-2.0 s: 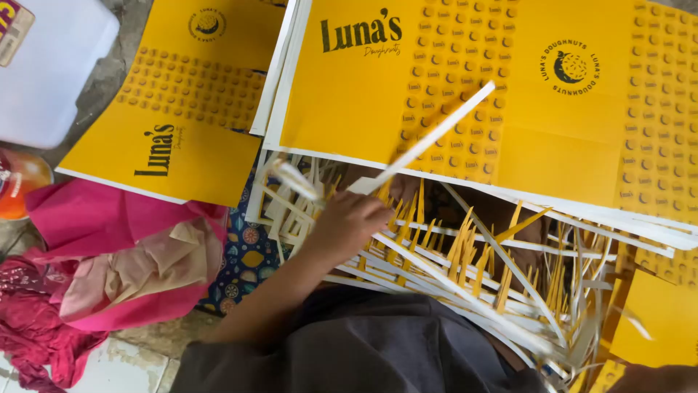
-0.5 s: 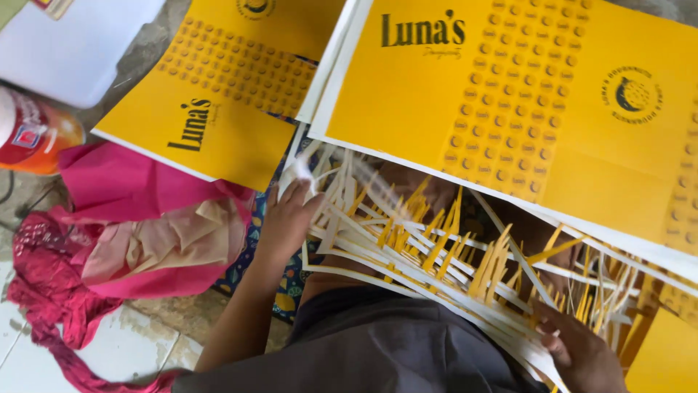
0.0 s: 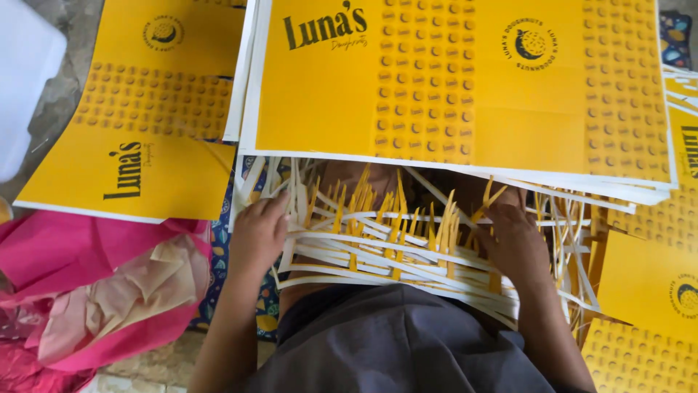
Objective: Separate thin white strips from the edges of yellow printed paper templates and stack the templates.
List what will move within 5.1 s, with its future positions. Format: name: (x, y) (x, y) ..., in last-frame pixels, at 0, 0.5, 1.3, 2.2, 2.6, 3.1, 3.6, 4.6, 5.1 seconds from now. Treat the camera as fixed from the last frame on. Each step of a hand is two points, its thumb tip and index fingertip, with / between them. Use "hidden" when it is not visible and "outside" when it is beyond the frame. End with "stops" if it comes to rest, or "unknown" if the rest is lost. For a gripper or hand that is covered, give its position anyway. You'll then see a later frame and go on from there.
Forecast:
yellow printed paper template: (464, 71) (464, 71) (464, 71) (464, 71) (464, 71) (464, 71) (466, 60) (479, 52) (489, 61)
thin white paper strip: (393, 249) (442, 252) (464, 232) (415, 248) (424, 245) hidden hidden hidden hidden
left hand: (285, 218)/(289, 193) (418, 245)/(433, 228) (416, 203)/(450, 201) (296, 214)/(286, 209) (325, 195)/(285, 168) (380, 156)/(367, 114) (390, 153)/(373, 122) (284, 106)/(263, 70) (281, 118)/(282, 106)
right hand: (479, 232)/(483, 211) (495, 218)/(498, 211) (560, 277)/(560, 278) (566, 290)/(547, 269) (610, 211)/(597, 206) (469, 171)/(479, 140) (480, 167)/(481, 141) (559, 160)/(557, 164) (510, 165)/(506, 142)

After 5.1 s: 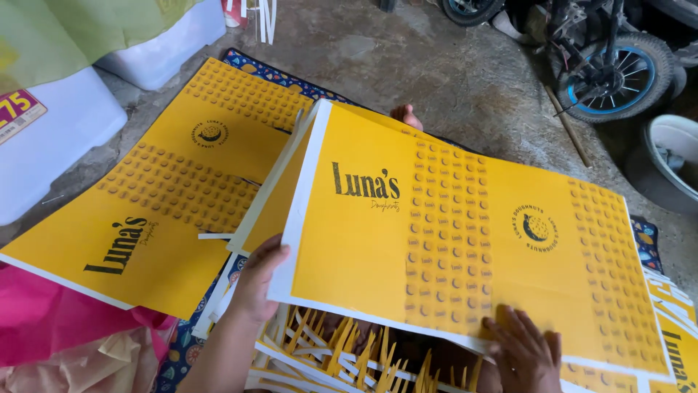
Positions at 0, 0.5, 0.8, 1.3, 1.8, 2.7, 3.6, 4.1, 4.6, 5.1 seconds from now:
yellow printed paper template: (480, 240) (502, 254) (495, 256) (488, 257) (490, 259) (497, 258) (511, 263) (511, 269) (506, 258) (517, 268)
thin white paper strip: hidden hidden hidden hidden hidden outside outside outside outside (445, 382)
left hand: (284, 252)/(288, 237) (388, 332)/(385, 336) (343, 272)/(341, 276) (329, 266)/(328, 278) (321, 250)/(331, 259) (355, 283)/(337, 250) (360, 329)/(354, 286) (383, 355)/(379, 309) (353, 325)/(345, 294) (378, 375)/(360, 320)
right hand: (492, 344)/(489, 321) (428, 332)/(437, 295) (438, 341)/(437, 311) (426, 334)/(433, 302) (428, 331)/(433, 302) (429, 322)/(436, 293) (433, 317)/(440, 289) (465, 329)/(475, 301) (472, 324)/(482, 298) (470, 317)/(483, 295)

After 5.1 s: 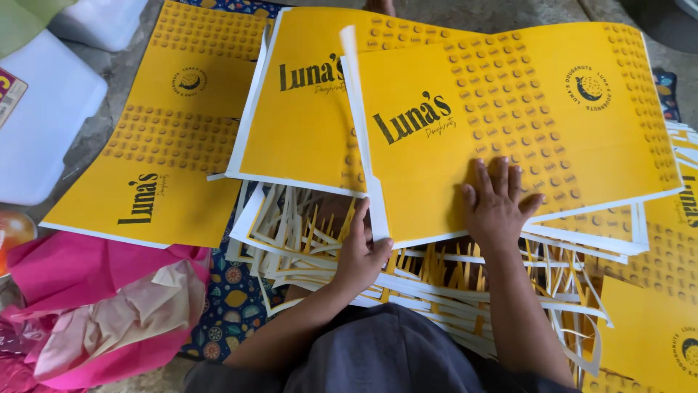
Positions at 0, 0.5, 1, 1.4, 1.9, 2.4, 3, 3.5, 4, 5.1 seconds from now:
yellow printed paper template: (513, 131) (519, 131) (516, 134) (503, 143) (507, 143) (508, 140) (514, 140) (515, 141) (519, 148) (518, 147)
thin white paper strip: (447, 237) (447, 234) (439, 227) (428, 236) (427, 241) (432, 240) (444, 244) (456, 245) (466, 260) (466, 254)
left hand: (387, 244)/(364, 203) (382, 247)/(364, 209) (356, 234)/(343, 200) (337, 256)/(331, 228) (416, 245)/(424, 222) (432, 227)/(422, 202) (413, 220)/(415, 194) (409, 218)/(413, 199) stops
right hand: (467, 181)/(479, 161) (468, 181)/(480, 161) (454, 242)/(442, 230) (433, 235)/(419, 247) (429, 235)/(423, 248) (429, 239)/(424, 251) (443, 244)/(433, 240) (488, 234)/(483, 242) (489, 256)/(479, 250) (502, 250)/(500, 257)

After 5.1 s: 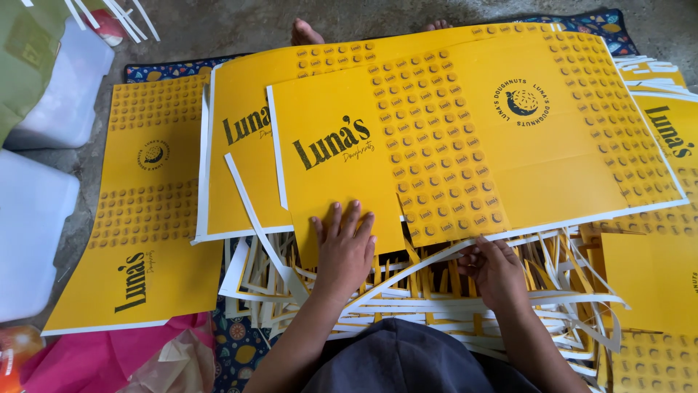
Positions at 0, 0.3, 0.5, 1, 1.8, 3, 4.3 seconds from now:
yellow printed paper template: (458, 140) (459, 140) (459, 140) (459, 139) (462, 142) (435, 157) (404, 154)
thin white paper strip: (447, 252) (447, 252) (448, 252) (447, 251) (454, 261) (447, 262) (426, 255)
left hand: (372, 237)/(372, 217) (373, 236)/(373, 216) (373, 237)/(373, 217) (373, 236)/(373, 217) (375, 238)/(372, 218) (413, 242)/(397, 206) (379, 233)/(365, 200)
right hand: (480, 240)/(480, 247) (480, 240)/(480, 247) (478, 240)/(478, 250) (478, 240)/(478, 250) (488, 234)/(479, 246) (472, 258)/(466, 268) (534, 268)/(506, 268)

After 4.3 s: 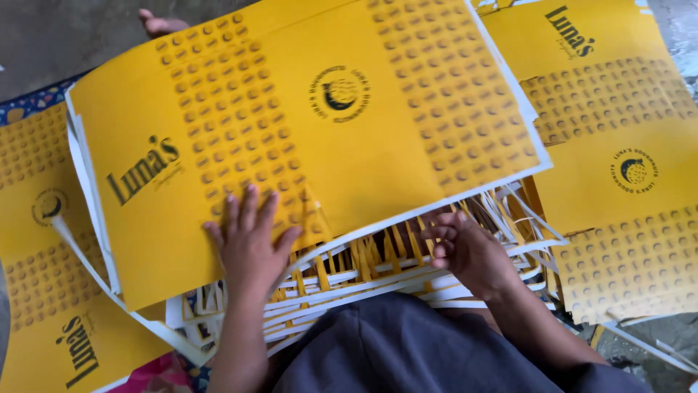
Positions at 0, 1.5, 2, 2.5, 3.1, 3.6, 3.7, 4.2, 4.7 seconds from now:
yellow printed paper template: (300, 136) (286, 155) (256, 165) (260, 168) (260, 167) (265, 171) (267, 171) (269, 172) (273, 173)
thin white paper strip: (354, 235) (368, 260) (352, 251) (355, 254) (353, 255) (358, 265) (364, 270) (366, 274) (366, 278)
left hand: (298, 228)/(275, 197) (324, 222)/(308, 193) (281, 234)/(265, 206) (284, 236)/(267, 208) (282, 238)/(264, 209) (279, 234)/(264, 211) (278, 235)/(264, 212) (275, 242)/(265, 221) (273, 241)/(265, 224)
right hand: (459, 215)/(434, 222) (437, 241)/(432, 254) (482, 220)/(467, 236) (463, 226)/(456, 247) (479, 226)/(475, 231) (482, 245)/(481, 260) (479, 254)/(486, 268) (484, 242)/(466, 230) (468, 227)/(468, 240)

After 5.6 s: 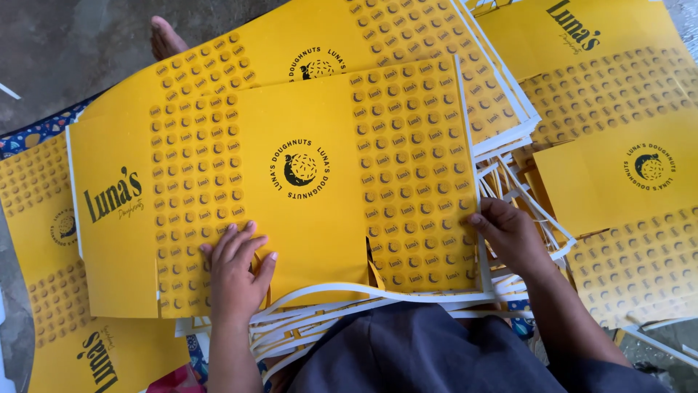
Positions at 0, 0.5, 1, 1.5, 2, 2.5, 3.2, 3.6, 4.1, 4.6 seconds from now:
thin white paper strip: (365, 289) (366, 291) (365, 290) (365, 291) (365, 286) (366, 291) (369, 306) (367, 301) (368, 302) (372, 294)
right hand: (467, 217)/(463, 212) (468, 217)/(465, 217) (466, 219)/(465, 221) (465, 217)/(463, 220) (457, 214)/(457, 220) (461, 202)/(459, 198) (486, 222)/(469, 212) (473, 196)/(469, 205) (481, 161)/(475, 162) (493, 130)/(490, 121)

